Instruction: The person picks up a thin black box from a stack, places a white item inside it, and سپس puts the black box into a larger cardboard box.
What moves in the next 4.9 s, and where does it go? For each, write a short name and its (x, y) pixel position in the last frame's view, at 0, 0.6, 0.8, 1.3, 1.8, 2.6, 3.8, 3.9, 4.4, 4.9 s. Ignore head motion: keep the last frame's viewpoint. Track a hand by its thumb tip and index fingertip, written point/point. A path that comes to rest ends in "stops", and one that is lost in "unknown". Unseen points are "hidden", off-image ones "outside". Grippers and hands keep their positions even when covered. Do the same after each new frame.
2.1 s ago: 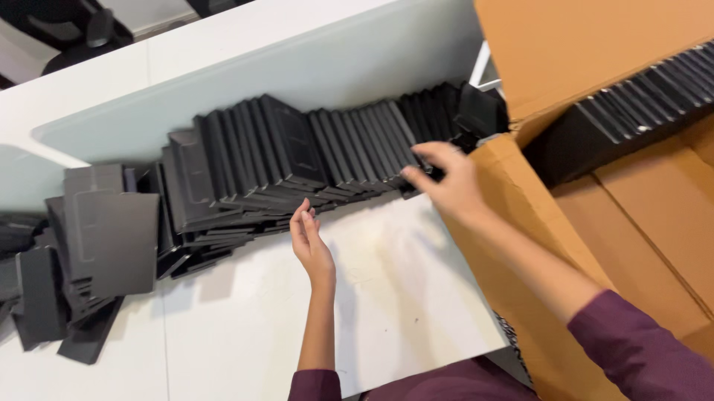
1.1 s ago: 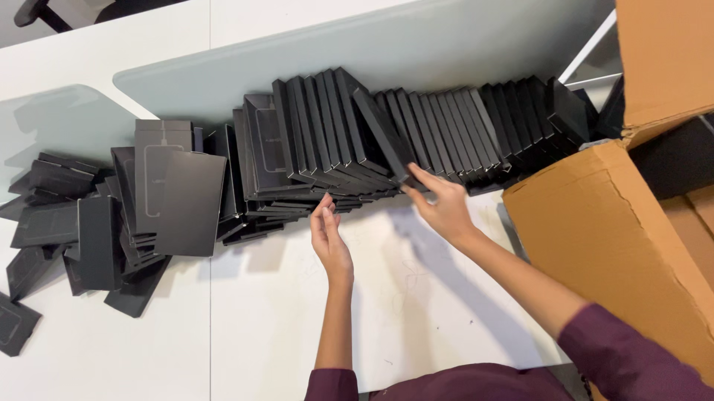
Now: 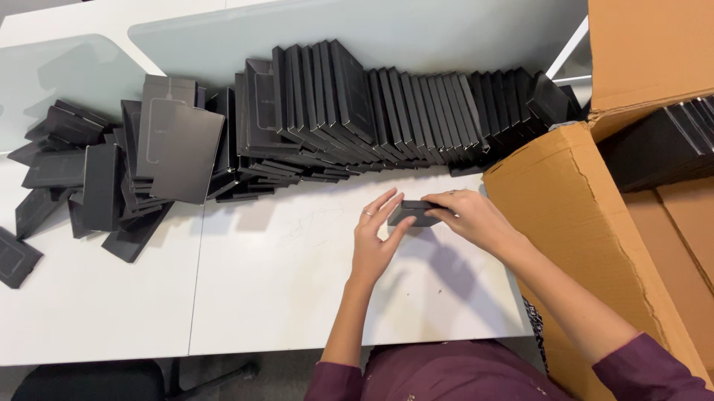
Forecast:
left hand: (410, 221)/(401, 197) (405, 224)/(402, 210) (409, 223)/(404, 208) (407, 222)/(402, 212) (407, 223)/(406, 214) (398, 214)/(397, 214) (397, 215)/(390, 195) (394, 214)/(391, 195) (379, 218)/(396, 215) (382, 220)/(409, 207)
right hand: (430, 213)/(426, 199) (431, 220)/(427, 206) (431, 218)/(428, 206) (431, 219)/(429, 209) (433, 221)/(430, 214) (428, 222)/(425, 210) (431, 212)/(412, 193) (435, 212)/(412, 193) (444, 204)/(414, 192) (439, 199)/(414, 189)

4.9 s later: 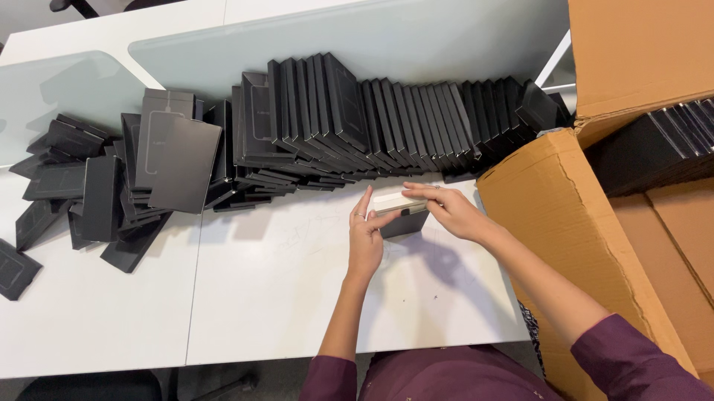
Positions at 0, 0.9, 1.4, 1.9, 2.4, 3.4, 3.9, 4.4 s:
left hand: (375, 224)/(401, 210) (374, 218)/(401, 213) (372, 224)/(401, 214) (370, 220)/(383, 199) (368, 215)/(367, 196) (395, 215)/(378, 192) (398, 219)/(379, 193) (390, 218)/(391, 214)
right hand: (430, 202)/(406, 192) (408, 236)/(403, 194) (407, 223)/(404, 196) (435, 203)/(407, 198) (430, 216)/(405, 200) (424, 214)/(406, 199) (427, 218)/(409, 198) (422, 216)/(409, 209)

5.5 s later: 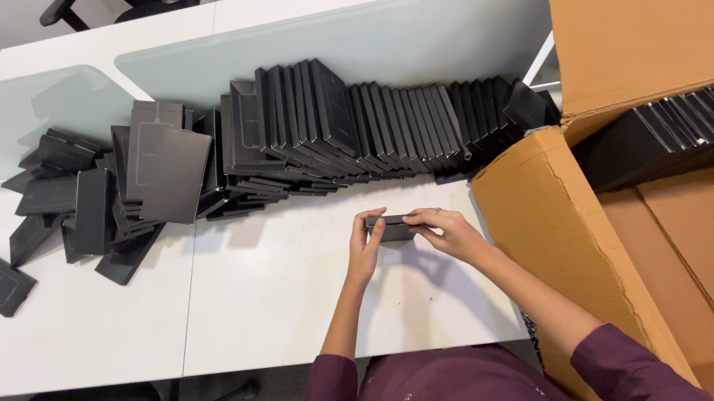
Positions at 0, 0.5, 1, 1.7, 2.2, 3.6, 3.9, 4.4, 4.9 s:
thin black box: (393, 228) (417, 202) (565, 149) (621, 159) (598, 158) (599, 159) (599, 159) (606, 145) (606, 145)
left hand: (379, 220)/(381, 213) (365, 214)/(367, 206) (446, 190)/(446, 179) (572, 175)/(545, 140) (566, 179)/(542, 144) (578, 27)/outside outside unknown
right hand: (416, 230)/(407, 219) (450, 210)/(461, 203) (619, 186)/(644, 191) (655, 175)/(673, 175) (618, 163)/(634, 160) (605, 174)/(654, 152) (599, 176)/(651, 152) (598, 155)/(652, 137) (563, 120)/(624, 99)

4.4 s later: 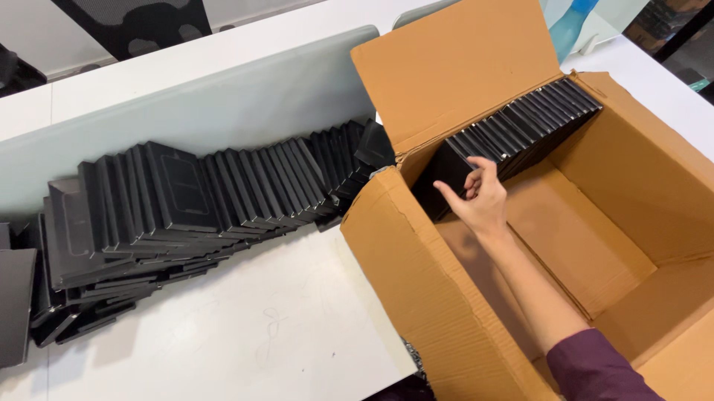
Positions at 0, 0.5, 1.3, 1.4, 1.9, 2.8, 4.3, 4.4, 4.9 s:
thin black box: (182, 187) (182, 187) (182, 187) (182, 187) (194, 190) (257, 258) (219, 315) stops
right hand: (439, 183)/(471, 161) (395, 165)/(431, 142) (214, 233)/(223, 191) (205, 244)/(210, 198) (228, 239)/(223, 213) (318, 268)/(320, 239) (248, 308)/(229, 302) (248, 307)/(230, 302) (238, 300)/(229, 292)

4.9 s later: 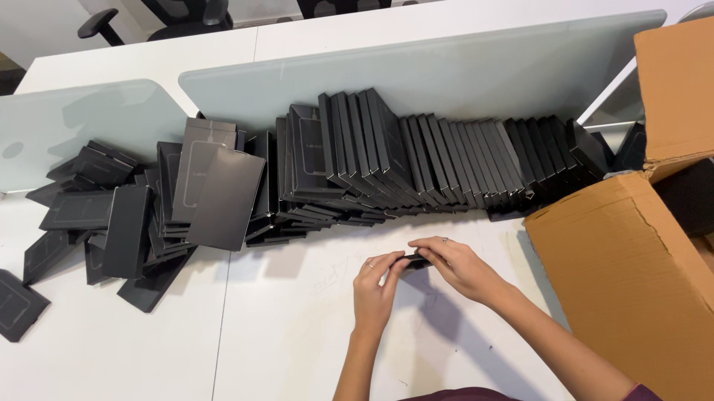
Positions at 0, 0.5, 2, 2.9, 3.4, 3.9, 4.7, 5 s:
thin black box: (413, 262) (414, 256) (410, 243) (406, 242) (406, 243) stops
left hand: (403, 263)/(400, 253) (395, 243)/(397, 241) (383, 255)/(408, 241) (375, 241)/(375, 226) (384, 244)/(383, 232) (404, 242)/(387, 223) (384, 233)/(386, 226) (387, 240)/(388, 230)
right hand: (425, 255)/(415, 244) (432, 252)/(429, 237) (444, 232)/(424, 219) (415, 256)/(418, 215) (441, 224)/(422, 217) (430, 232)/(421, 218) (429, 236)/(421, 224) (426, 237)/(420, 226)

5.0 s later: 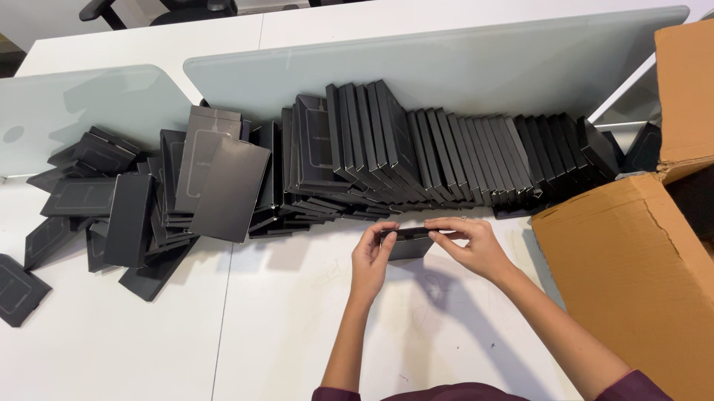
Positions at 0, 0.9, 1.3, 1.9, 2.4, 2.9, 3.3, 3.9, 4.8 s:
thin black box: (408, 243) (409, 245) (413, 247) (489, 252) outside (691, 208) (677, 205) (694, 195) (694, 195)
left hand: (393, 236)/(395, 226) (392, 239)/(395, 231) (393, 241)/(389, 224) (414, 253)/(415, 247) (511, 201)/(504, 197) (522, 199)/(510, 193) (504, 202)/(493, 197) (504, 207)/(490, 190) (369, 205)/(357, 187)
right hand: (434, 235)/(427, 223) (434, 248)/(430, 234) (434, 252)/(437, 247) (522, 261)/(530, 252) outside outside (707, 209)/outside (675, 176)/(681, 170) (399, 188)/(415, 150)

